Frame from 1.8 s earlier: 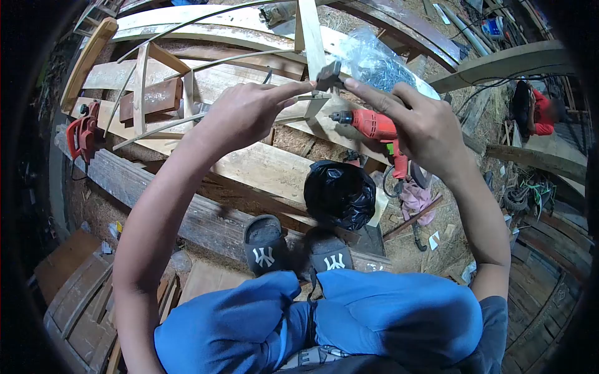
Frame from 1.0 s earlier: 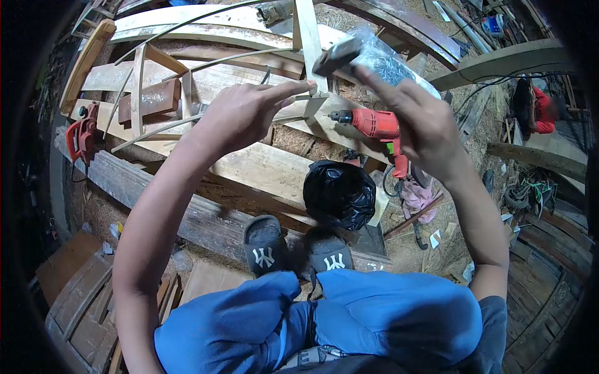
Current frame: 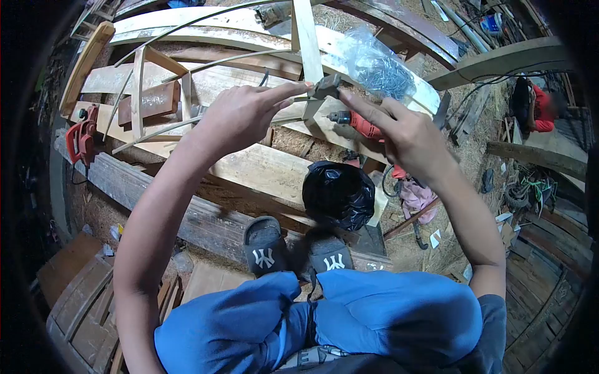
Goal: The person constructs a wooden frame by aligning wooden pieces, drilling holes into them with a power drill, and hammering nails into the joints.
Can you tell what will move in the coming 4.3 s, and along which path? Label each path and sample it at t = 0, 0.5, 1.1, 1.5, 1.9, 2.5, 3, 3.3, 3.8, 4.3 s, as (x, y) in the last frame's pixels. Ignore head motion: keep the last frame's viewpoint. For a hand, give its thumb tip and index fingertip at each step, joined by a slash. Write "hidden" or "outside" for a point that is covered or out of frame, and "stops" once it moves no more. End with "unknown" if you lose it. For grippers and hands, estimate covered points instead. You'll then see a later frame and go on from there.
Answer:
hammer: (356, 104) (354, 125) (375, 90) (383, 111) (368, 142) (356, 158) stops
short wooden slat: (311, 110) (311, 110) (311, 110) (311, 110) (311, 110) (311, 110) (311, 110) (311, 110) (286, 169) (283, 177)
left hand: (283, 101)/(306, 85) (276, 127)/(296, 118) (279, 104)/(302, 90) (280, 103)/(301, 83) (276, 103)/(301, 82) (276, 105)/(300, 83) (275, 105)/(299, 85) (272, 104)/(299, 83) (272, 100)/(299, 81) (272, 98)/(299, 78)
right hand: (370, 132)/(352, 85) (370, 139)/(341, 108) (393, 118)/(371, 78) (380, 118)/(380, 98) (366, 144)/(367, 132) (353, 161)/(354, 148) (354, 158)/(359, 148) (335, 158)/(340, 155) (289, 203)/(286, 197) (287, 183)/(276, 173)

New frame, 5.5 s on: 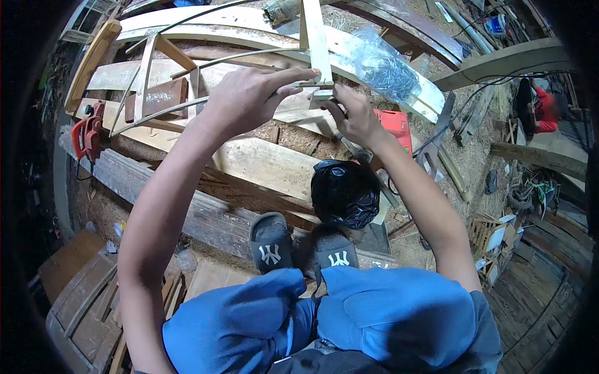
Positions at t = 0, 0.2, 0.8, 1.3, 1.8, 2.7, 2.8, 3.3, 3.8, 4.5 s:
left hand: (293, 90)/(316, 70) (292, 93)/(315, 72) (293, 97)/(314, 77) (290, 96)/(314, 76) (290, 97)/(315, 76) (288, 96)/(315, 76) (291, 97)/(316, 76) (300, 92)/(320, 77) (298, 93)/(321, 74) (304, 100)/(322, 78)

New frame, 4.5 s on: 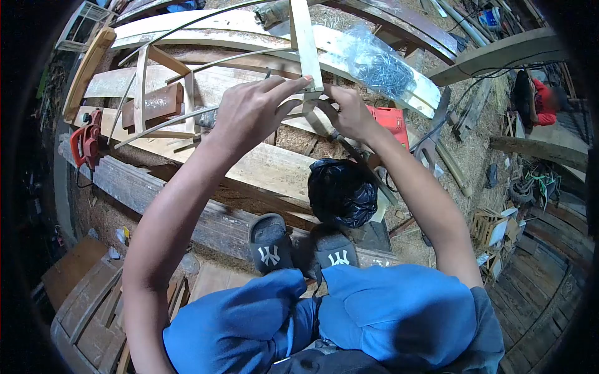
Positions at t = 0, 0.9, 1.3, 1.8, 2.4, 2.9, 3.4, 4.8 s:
hammer: (358, 156) (358, 153) (357, 148) (378, 111) (358, 94) (353, 92) (357, 89) (341, 103)
left hand: (295, 100)/(312, 77) (295, 97)/(304, 81) (296, 98)/(303, 80) (298, 97)/(304, 81) (300, 98)/(298, 86) (298, 97)/(298, 85) (298, 96)/(297, 84) (296, 97)/(300, 80)
right hand: (317, 101)/(313, 90) (358, 153)/(356, 140) (358, 151)/(354, 138) (385, 126)/(366, 89) (360, 121)/(340, 81) (360, 120)/(338, 81) (356, 113)/(347, 72) (313, 100)/(313, 100)

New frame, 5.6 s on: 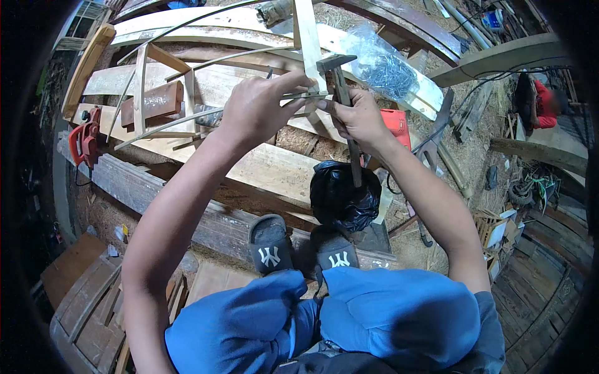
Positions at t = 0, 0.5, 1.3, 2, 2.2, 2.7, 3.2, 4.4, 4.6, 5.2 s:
hammer: (345, 105) (347, 105) (367, 95) (359, 91) (374, 80) (360, 91) (361, 89) (357, 91) (374, 65) (355, 93)
right hand: (317, 100)/(315, 98) (316, 99)/(318, 98) (368, 114)/(362, 86) (361, 121)/(345, 79) (364, 115)/(355, 68) (368, 116)/(354, 79) (377, 114)/(348, 80) (368, 119)/(349, 86) (374, 105)/(365, 67) (370, 110)/(353, 74)

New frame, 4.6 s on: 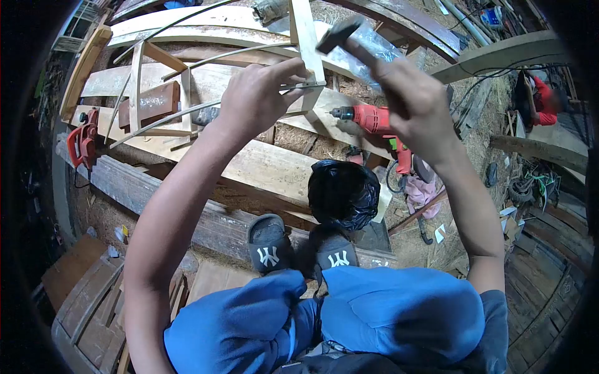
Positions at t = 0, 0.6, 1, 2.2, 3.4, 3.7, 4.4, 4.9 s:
hammer: (371, 62) (351, 91) (407, 59) (358, 96) (378, 115) (367, 136) (356, 153) (357, 154)
right hand: (371, 103)/(362, 65) (367, 109)/(349, 72) (387, 87)/(388, 44) (360, 115)/(339, 82) (364, 112)/(367, 104) (355, 130)/(355, 124) (348, 147)/(351, 141) (354, 151)/(360, 143)

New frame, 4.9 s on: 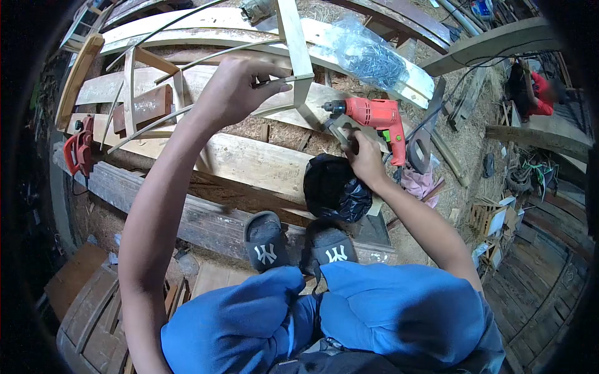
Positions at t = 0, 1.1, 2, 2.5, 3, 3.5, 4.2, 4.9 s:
small nail: hidden hidden hidden hidden hidden (326, 57) (315, 52) (297, 71)
left hand: (283, 83)/(287, 71) (283, 84)/(278, 77) (284, 84)/(277, 75) (281, 84)/(275, 77) (280, 83)/(276, 75) (282, 83)/(282, 72) stops
right hand: (347, 145)/(352, 136) (341, 185)/(342, 180) (338, 184)/(340, 176) (340, 188)/(338, 182) (339, 149)/(339, 141) (338, 60)/(326, 52) (326, 58)/(319, 48) (304, 70)/(302, 62)

